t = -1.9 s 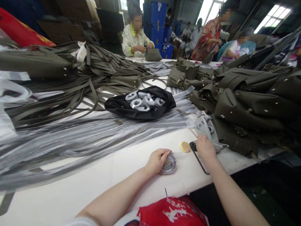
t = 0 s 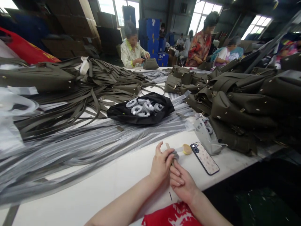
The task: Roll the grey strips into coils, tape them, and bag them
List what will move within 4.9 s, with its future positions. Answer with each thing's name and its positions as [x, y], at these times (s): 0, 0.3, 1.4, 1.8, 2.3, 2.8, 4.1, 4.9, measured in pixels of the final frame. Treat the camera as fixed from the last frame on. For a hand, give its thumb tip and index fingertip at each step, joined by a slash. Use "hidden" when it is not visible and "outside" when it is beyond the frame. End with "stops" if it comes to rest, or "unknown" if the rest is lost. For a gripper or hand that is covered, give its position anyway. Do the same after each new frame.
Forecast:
grey strip coil: [174, 156] [173, 159] [187, 202] [191, 206] [193, 212] [186, 211] [193, 173] [192, 165]
white paper band: [169, 149] [167, 149] [190, 187] [195, 193] [196, 198] [193, 201] [197, 174] [191, 167]
left hand: [171, 155]/[173, 151] [171, 155]/[173, 151] [193, 197]/[190, 183] [197, 204]/[193, 189] [203, 212]/[193, 208] [194, 197]/[197, 202] [201, 168]/[197, 167] [191, 164]/[191, 161]
right hand: [173, 161]/[173, 166] [173, 162]/[175, 169] [190, 189]/[195, 193] [194, 192]/[196, 200] [194, 202]/[197, 203] [202, 205]/[190, 197] [222, 154]/[225, 158] [193, 172]/[194, 180]

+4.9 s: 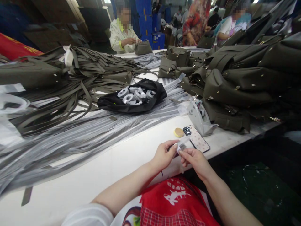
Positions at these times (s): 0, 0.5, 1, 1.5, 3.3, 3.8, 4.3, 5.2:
grey strip coil: [181, 146] [183, 153] [143, 90] [136, 92] stops
white paper band: [179, 148] [182, 154] hidden hidden hidden hidden hidden hidden
bundle of paper strips: hidden hidden hidden hidden hidden [184, 93] [184, 91] [182, 112]
left hand: [178, 145]/[180, 143] [184, 157]/[183, 146] [147, 97]/[147, 90] [171, 114]/[170, 108] [168, 114]/[169, 111] [169, 114]/[169, 112] [169, 114]/[169, 112] [149, 121]/[149, 118]

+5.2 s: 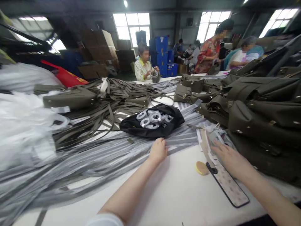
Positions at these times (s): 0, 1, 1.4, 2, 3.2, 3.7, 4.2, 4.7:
grey plastic-sleeved strip: [160, 149] [195, 194] [236, 207] outside outside [229, 218] outside [219, 220]
left hand: [167, 148]/[167, 145] [208, 193]/[206, 191] [188, 153]/[191, 158] [219, 203]/[219, 205] outside outside/[239, 202] [237, 220]/outside [223, 205]/outside
right hand: [225, 155]/[211, 148] outside outside outside outside outside [245, 205]/[231, 216] [216, 175]/[217, 165]

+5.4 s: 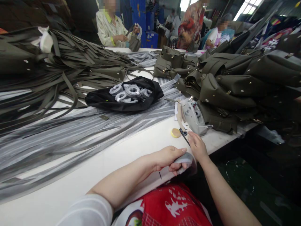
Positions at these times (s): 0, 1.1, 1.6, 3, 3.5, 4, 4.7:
grey plastic-sleeved strip: [185, 161] [217, 162] [190, 149] [172, 127] [197, 151] [195, 151] [187, 174]
left hand: [188, 148]/[186, 168] [213, 156]/[205, 175] [184, 132]/[198, 142] [159, 112]/[170, 117] [201, 156]/[189, 160] [191, 137]/[200, 149] [188, 164]/[190, 163]
right hand: [191, 139]/[187, 134] [226, 167]/[225, 150] [191, 174]/[186, 178] [195, 169]/[193, 176] [211, 159]/[210, 163] [202, 156]/[190, 157] [188, 177]/[183, 171]

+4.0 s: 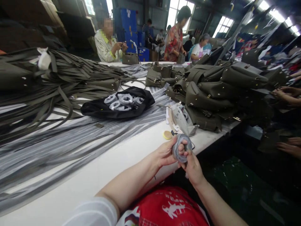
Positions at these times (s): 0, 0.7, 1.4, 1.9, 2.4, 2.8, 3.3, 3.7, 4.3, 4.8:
grey plastic-sleeved strip: [182, 148] [177, 171] [165, 181] [165, 181] [165, 182] [165, 181] [166, 184] [158, 168] [168, 183] [172, 187]
brown paper strip: hidden hidden hidden [159, 129] [153, 148] [153, 148] [156, 147] stops
white paper band: hidden hidden hidden hidden hidden hidden [152, 141] [168, 171] [173, 172] [176, 174]
left hand: [177, 136]/[186, 145] [177, 160]/[180, 160] [167, 166]/[170, 172] [166, 167]/[171, 170] [167, 168]/[171, 171] [166, 168]/[171, 170] [168, 171]/[173, 171] [156, 154]/[160, 157] [171, 166]/[173, 169] [178, 175]/[176, 180]
right hand: [188, 152]/[179, 155] [178, 173]/[174, 169] [174, 127]/[174, 128] [167, 133]/[165, 132] [160, 149]/[159, 148] [159, 149]/[159, 148] [160, 142]/[159, 144] [171, 167]/[176, 173] [171, 175]/[175, 179] [176, 172]/[178, 176]

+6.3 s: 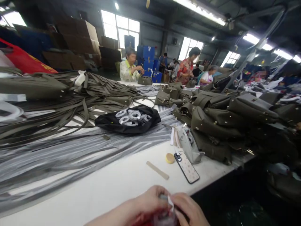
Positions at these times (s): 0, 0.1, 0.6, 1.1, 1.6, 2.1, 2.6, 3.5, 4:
grey plastic-sleeved strip: [165, 212] [167, 208] [174, 206] [176, 205] [177, 189] [174, 183] [174, 184] [172, 182] [140, 118]
white paper band: [171, 203] [175, 200] [177, 202] [178, 199] [178, 187] [175, 178] [176, 179] [175, 180] hidden
left hand: [174, 205]/[173, 201] [176, 200]/[175, 198] [181, 205]/[178, 198] [182, 203]/[178, 196] [182, 189]/[178, 184] [178, 182]/[176, 176] [174, 182]/[175, 178] [173, 175]/[171, 179] [145, 122]/[146, 120]
right hand: [179, 211]/[169, 199] [181, 212]/[171, 197] [203, 149]/[201, 151] [203, 152]/[204, 153] [203, 165]/[205, 170] [180, 185]/[180, 191] [177, 183]/[177, 190] [173, 183]/[175, 201] unknown

